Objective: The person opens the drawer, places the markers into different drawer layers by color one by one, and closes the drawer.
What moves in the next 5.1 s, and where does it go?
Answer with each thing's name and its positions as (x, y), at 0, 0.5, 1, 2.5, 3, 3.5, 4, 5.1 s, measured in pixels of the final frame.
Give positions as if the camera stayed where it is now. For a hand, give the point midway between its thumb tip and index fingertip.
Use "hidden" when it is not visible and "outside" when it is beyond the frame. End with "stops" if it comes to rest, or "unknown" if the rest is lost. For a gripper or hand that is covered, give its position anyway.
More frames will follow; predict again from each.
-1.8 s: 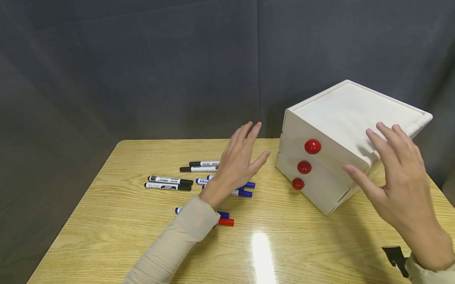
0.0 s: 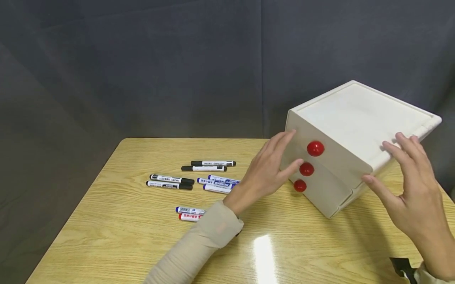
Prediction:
white top drawer with red knob: (321, 148) (321, 148) (321, 148) (322, 148) (319, 150) (312, 154) (307, 158) (299, 161)
left hand: (295, 145) (301, 147) (309, 148) (314, 149) (312, 150) (305, 154) (300, 157) (292, 161)

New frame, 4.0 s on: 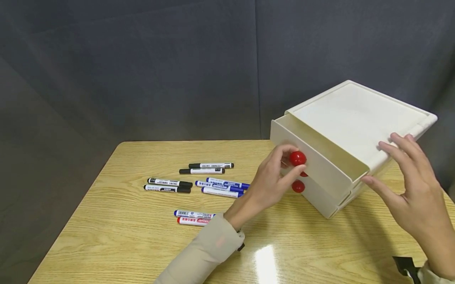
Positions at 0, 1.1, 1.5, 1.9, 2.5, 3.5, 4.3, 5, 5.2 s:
white top drawer with red knob: (305, 159) (297, 162) (295, 163) (292, 165) (290, 168) stops
left hand: (298, 158) (290, 162) (289, 163) (286, 166) (283, 168) (282, 170) (273, 171) (251, 175) (244, 178)

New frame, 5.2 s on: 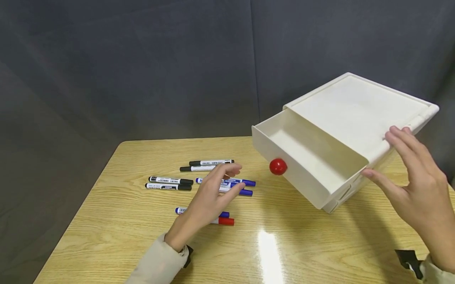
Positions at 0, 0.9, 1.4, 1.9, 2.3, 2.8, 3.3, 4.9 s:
left hand: (243, 174) (225, 183) (218, 190) (210, 194) (205, 196) (200, 199) (199, 204) (194, 219)

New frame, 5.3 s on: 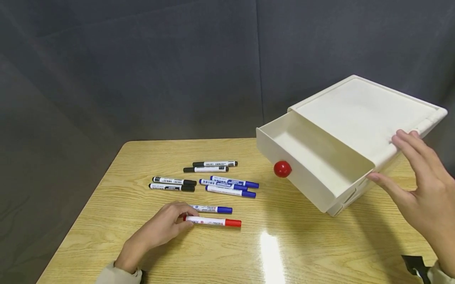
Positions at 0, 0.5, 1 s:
red-capped marker: (212, 221) (217, 209) (224, 193)
left hand: (200, 217) (203, 203) (209, 185)

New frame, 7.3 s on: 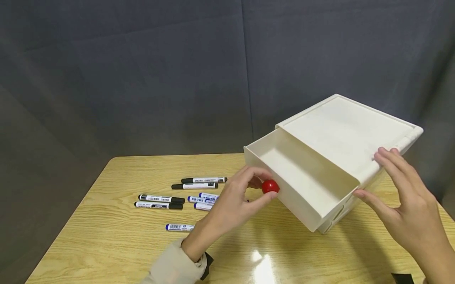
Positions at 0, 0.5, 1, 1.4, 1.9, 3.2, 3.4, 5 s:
white top drawer with red knob: (278, 186) (281, 184) (291, 175) (299, 169) (307, 164) stops
left hand: (272, 184) (276, 183) (285, 173) (293, 169) (300, 163) (288, 167) (288, 168) (295, 182)

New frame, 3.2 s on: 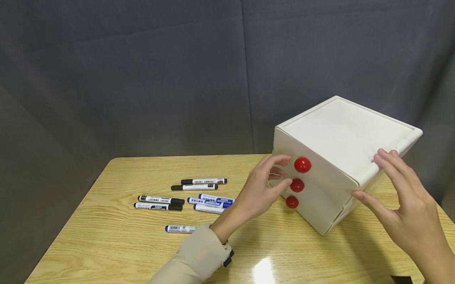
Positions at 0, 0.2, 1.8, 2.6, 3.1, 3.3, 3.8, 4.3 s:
white middle drawer with red knob: (303, 185) (303, 185) (303, 185) (298, 189) (293, 192) (291, 194) (284, 198) (276, 201)
left hand: (288, 168) (288, 169) (295, 183) (291, 186) (285, 190) (283, 191) (277, 195) (270, 200)

